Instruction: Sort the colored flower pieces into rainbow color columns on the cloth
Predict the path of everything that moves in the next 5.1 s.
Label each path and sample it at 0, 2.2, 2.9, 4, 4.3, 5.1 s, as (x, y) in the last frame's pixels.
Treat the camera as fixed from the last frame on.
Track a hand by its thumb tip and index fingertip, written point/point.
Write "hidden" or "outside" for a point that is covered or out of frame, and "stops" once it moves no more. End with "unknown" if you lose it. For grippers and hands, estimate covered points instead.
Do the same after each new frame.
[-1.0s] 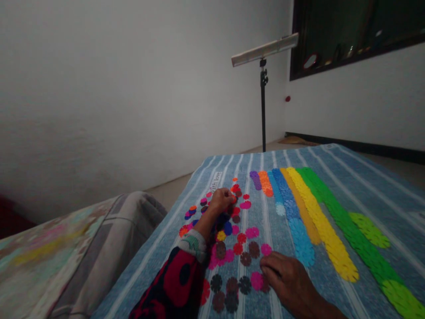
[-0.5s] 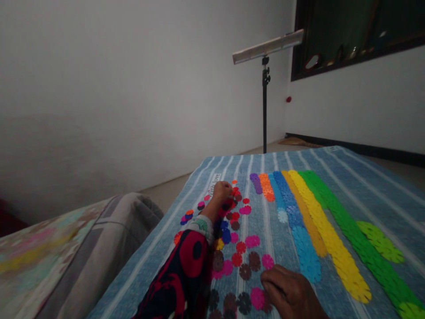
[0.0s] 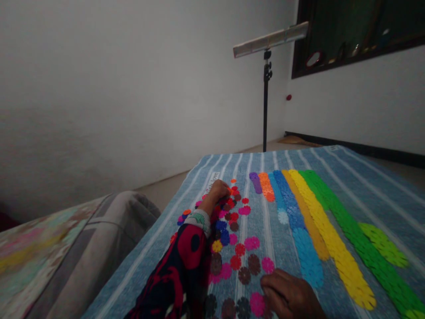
small orange flower piece: (233, 181) (251, 185) (267, 193) (272, 204) stops
left hand: (227, 196)/(230, 193) (251, 188)/(250, 187) (268, 201)/(268, 193) (216, 210)/(218, 211) (208, 215)/(208, 218) (189, 211)/(188, 213)

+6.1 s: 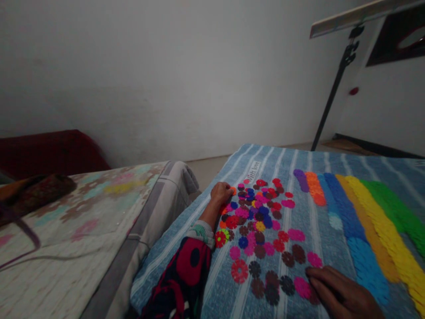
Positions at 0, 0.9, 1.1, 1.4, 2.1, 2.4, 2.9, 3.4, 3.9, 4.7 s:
small orange flower piece: (233, 191) (277, 187) (310, 198) (324, 196) (324, 203) stops
lime green flower piece: (226, 234) (226, 234) (226, 234) (226, 234) (226, 234) (226, 234) (226, 234) (226, 234) (233, 232) (318, 260)
left hand: (232, 191)/(230, 191) (271, 185)/(265, 187) (300, 195)/(298, 196) (311, 195)/(313, 197) (264, 194)/(264, 197) (229, 199)/(228, 201) (238, 214)/(239, 213) (229, 231)/(223, 229) (226, 236)/(225, 232) (311, 255)/(314, 260)
right hand: (315, 282)/(307, 278) (309, 269)/(299, 273) (308, 268)/(300, 273) (309, 267)/(300, 272) (312, 272)/(301, 274) (314, 276)/(304, 278) (315, 279)/(307, 278) (317, 279)/(309, 279) (315, 273)/(306, 276) (313, 264)/(307, 263)

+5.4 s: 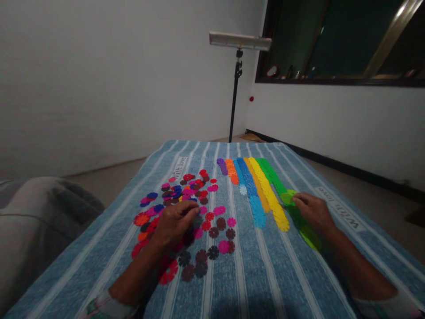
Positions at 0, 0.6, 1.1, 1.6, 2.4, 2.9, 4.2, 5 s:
left hand: (198, 211)/(200, 213) (168, 207)/(168, 208) (147, 233)/(138, 237) (145, 260)/(138, 255) (156, 242)/(147, 242) (145, 230)/(146, 232) (180, 215)/(178, 217) (192, 222)/(192, 225)
right hand: (293, 198)/(289, 202) (297, 198)/(293, 198) (233, 231)/(230, 237) stops

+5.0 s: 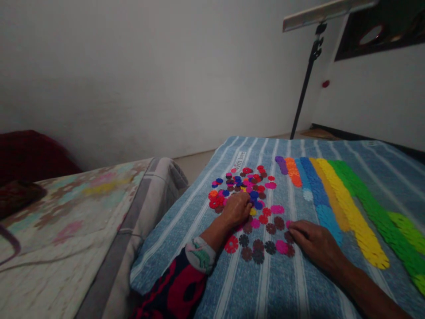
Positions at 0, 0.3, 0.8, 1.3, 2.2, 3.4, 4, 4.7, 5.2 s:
purple flower piece: hidden hidden hidden hidden hidden (240, 206) (254, 194) (275, 175) (284, 167)
left hand: (250, 205)/(250, 207) (262, 217)/(264, 216) (254, 217)/(256, 213) (242, 206)/(242, 212) (242, 203)/(239, 207) (243, 203)/(239, 207) (253, 198)/(251, 204) unknown

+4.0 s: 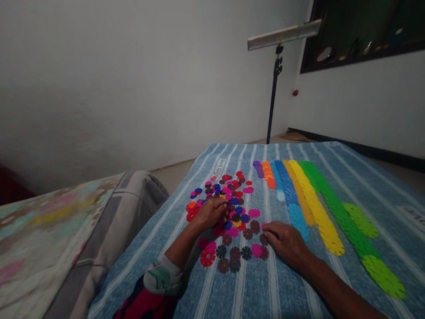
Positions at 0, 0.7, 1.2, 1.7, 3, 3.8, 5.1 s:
purple flower piece: (227, 206) (250, 183) (259, 174) stops
dark blue flower piece: (244, 218) (244, 218) (244, 218) (244, 218) (244, 218) (246, 219) (249, 209)

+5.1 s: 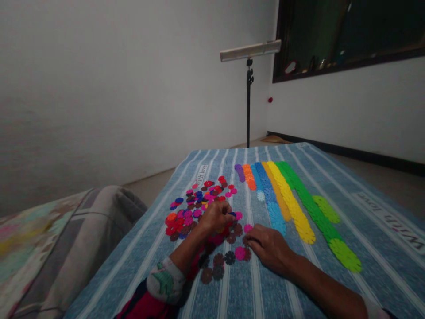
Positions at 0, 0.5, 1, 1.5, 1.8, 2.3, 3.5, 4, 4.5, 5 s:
dark blue flower piece: (232, 214) (261, 199) (262, 200) stops
dark blue flower piece: hidden (222, 215) (222, 215) (222, 215) (222, 215) (222, 215) (251, 205) (262, 200) (264, 205) (264, 205)
left hand: (233, 218)/(228, 218) (260, 202)/(258, 200) (258, 202)/(258, 200) (259, 201)/(259, 197) (259, 201)/(258, 196) (218, 209)/(218, 208) (249, 207)/(247, 206) (258, 202)/(259, 200) (258, 208)/(260, 205) (213, 212)/(215, 215)
right hand: (252, 242)/(247, 247) (256, 248)/(253, 256) (255, 248)/(256, 257) (256, 248)/(255, 257) (257, 250)/(257, 261) (258, 251)/(258, 262) (257, 249)/(256, 259) (256, 249)/(255, 257) (257, 250)/(258, 261) (258, 252)/(260, 263)

